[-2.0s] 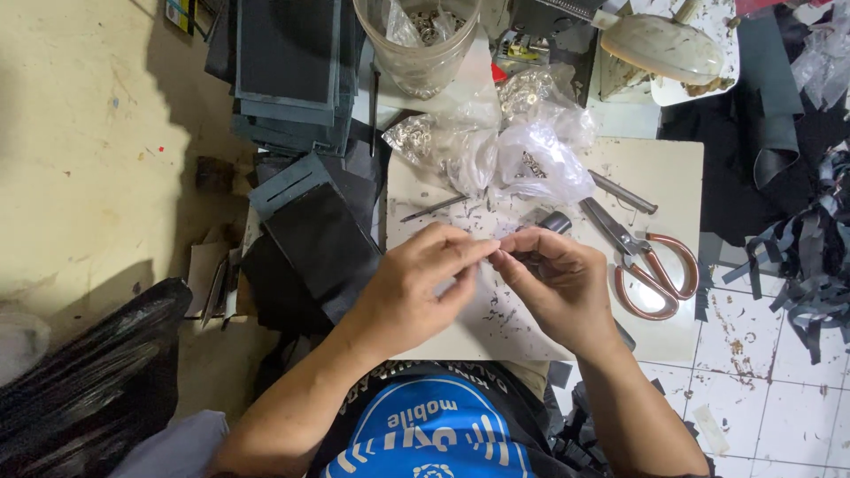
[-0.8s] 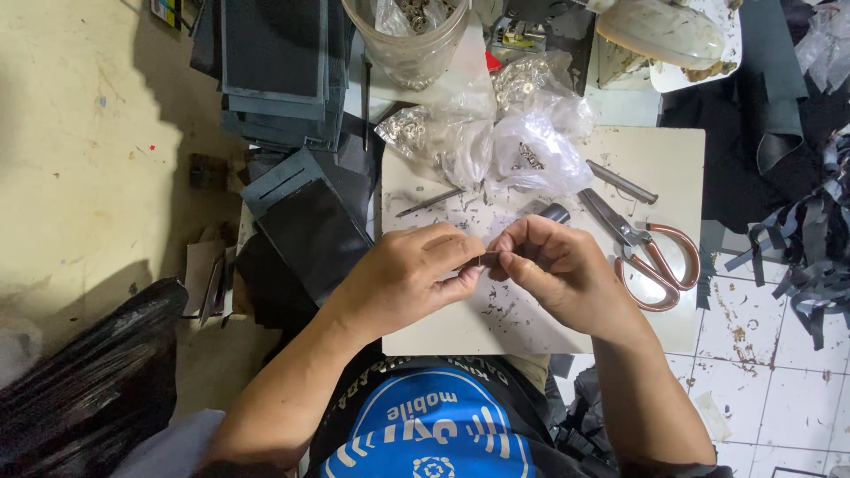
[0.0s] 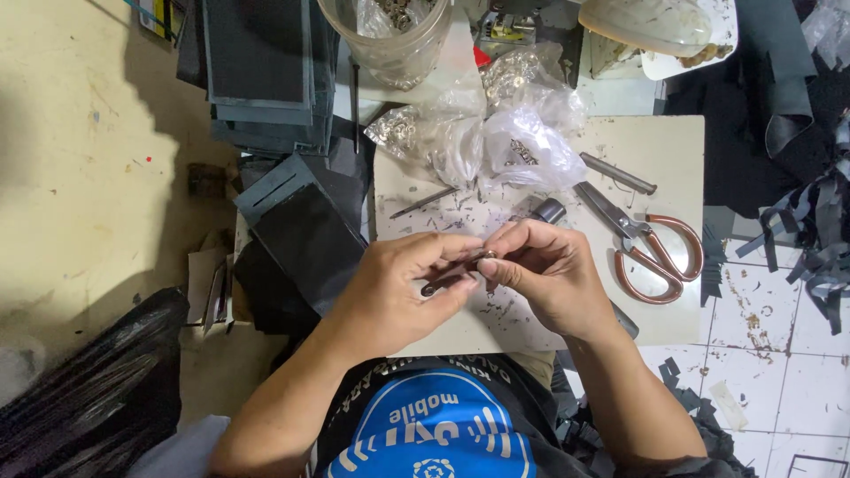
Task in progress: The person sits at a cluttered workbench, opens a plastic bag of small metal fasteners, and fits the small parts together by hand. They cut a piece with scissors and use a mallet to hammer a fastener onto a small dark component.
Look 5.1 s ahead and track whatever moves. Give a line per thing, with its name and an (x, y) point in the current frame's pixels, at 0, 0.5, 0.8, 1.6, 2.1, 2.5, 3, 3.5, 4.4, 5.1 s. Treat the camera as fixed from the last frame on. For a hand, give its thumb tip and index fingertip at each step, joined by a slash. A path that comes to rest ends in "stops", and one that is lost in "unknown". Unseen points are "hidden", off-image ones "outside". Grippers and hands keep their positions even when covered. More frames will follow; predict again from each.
small dark leather strap: (457, 271) (454, 260) (462, 256) (436, 255) hidden hidden hidden hidden (506, 260) (499, 271)
white plastic bag of metal fasteners: (527, 151) (527, 151) (527, 151) (527, 151) (540, 160) (533, 166) (528, 168) (526, 169) (535, 173) (535, 173)
left hand: (472, 287)/(485, 244) (460, 270)/(467, 259) (460, 270)/(463, 262) (446, 261)/(452, 256) (495, 216)/(502, 212) (480, 212)/(483, 210) (480, 218)/(480, 210) (480, 218)/(478, 211) (483, 251)/(501, 255) (476, 276)/(495, 270)
right hand: (481, 267)/(488, 262) (482, 252)/(480, 255) (481, 249)/(477, 253) (546, 181)/(534, 172) (532, 192)/(540, 185) (534, 196)/(543, 197) (534, 186)/(538, 189) (531, 188)/(535, 181) (509, 260)/(528, 244) (508, 273)/(531, 255)

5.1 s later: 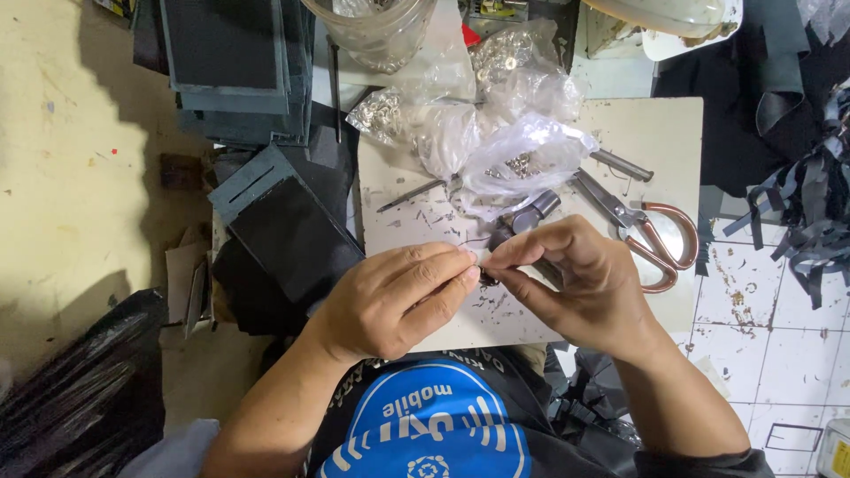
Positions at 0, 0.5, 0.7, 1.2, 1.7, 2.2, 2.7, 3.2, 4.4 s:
small dark leather strap: (485, 275) (478, 272) (470, 269) (423, 262) (416, 259) (428, 259) (433, 258) stops
left hand: (460, 283)/(480, 274) (455, 276)/(473, 271) (448, 266)/(459, 266) (429, 272)/(427, 272) (410, 269)/(404, 259) (419, 263)/(425, 259) (422, 264)/(432, 251) (425, 264)/(431, 251) (425, 266)/(425, 247)
right hand: (494, 274)/(518, 256) (493, 284)/(502, 260) (479, 281)/(493, 248) (446, 266)/(455, 234) (432, 265)/(429, 257) (443, 273)/(435, 261) (448, 282)/(434, 266) (529, 194)/(522, 180) (490, 234)/(484, 232)

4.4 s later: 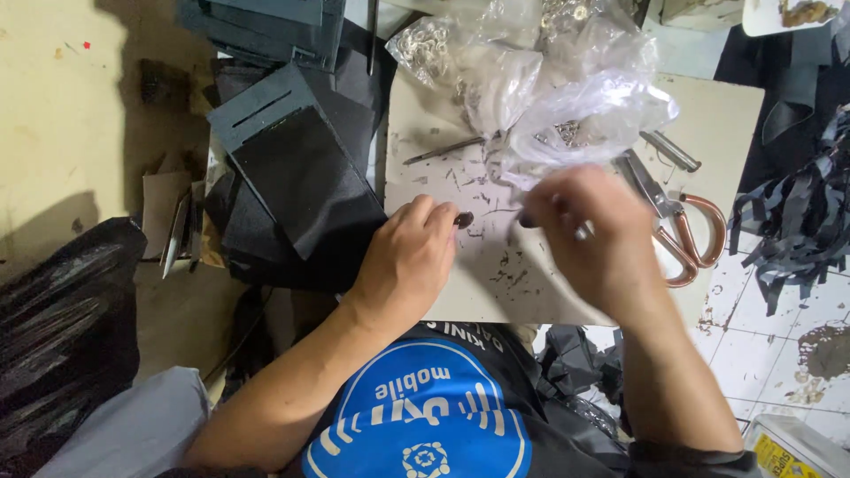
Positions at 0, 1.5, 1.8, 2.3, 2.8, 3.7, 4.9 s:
right hand: (534, 206)/(533, 204) (485, 221)/(480, 210) (464, 230)/(455, 220) (468, 229)/(467, 218) (467, 229)/(458, 221) (487, 240)/(475, 221) (585, 192)/(597, 178)

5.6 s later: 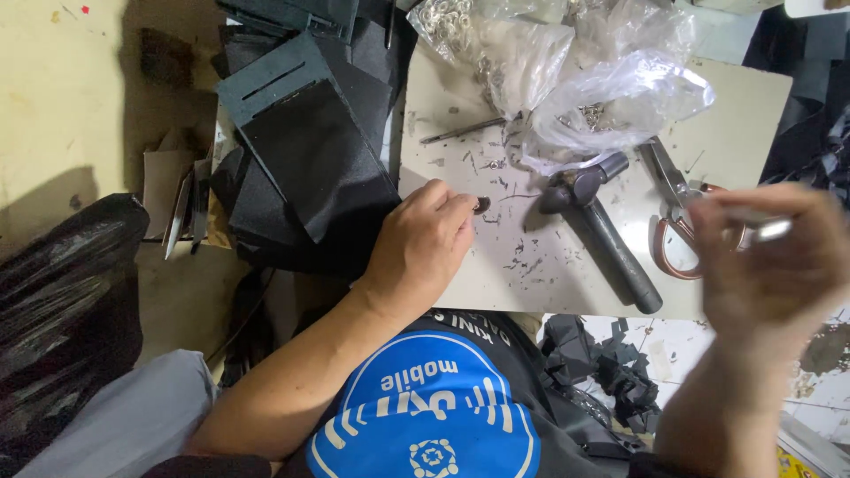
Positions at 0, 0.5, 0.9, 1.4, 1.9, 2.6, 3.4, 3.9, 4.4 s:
small dark leather strap: (481, 204) (479, 205) (477, 203) hidden hidden (465, 193) stops
cylindrical metal setting punch: (744, 216) (531, 208) (512, 209) (498, 223) (497, 218) (509, 224) (506, 226) (494, 213) (498, 220)
left hand: (462, 217)/(472, 207) (468, 215)/(475, 207) (467, 217)/(472, 199) (502, 236)/(520, 188) (500, 219)/(512, 207) (507, 226)/(517, 211) (506, 227)/(519, 214) (499, 213)/(504, 200) (500, 215)/(507, 206)
right hand: (696, 205)/(730, 198) (527, 202)/(526, 195) (506, 202)/(507, 196) (494, 218)/(490, 202) (496, 213)/(494, 191) (517, 186)/(522, 188) (506, 249)/(491, 237) (514, 262)/(487, 237) (581, 225)/(609, 189)

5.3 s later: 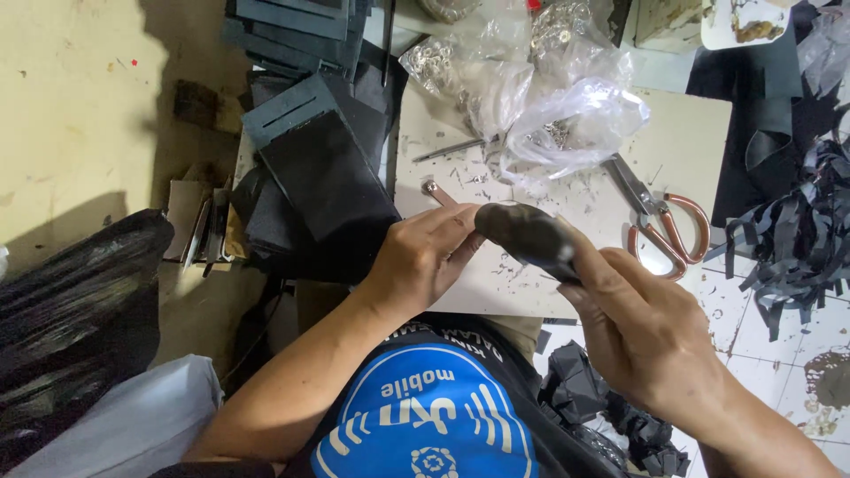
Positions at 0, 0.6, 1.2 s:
black-handled hammer: (545, 248) (543, 239) (566, 237)
left hand: (478, 233)/(487, 208) (486, 231)/(493, 205) (463, 192)/(454, 180)
right hand: (571, 291)/(568, 227) (571, 279)/(560, 210) (575, 265)/(569, 228)

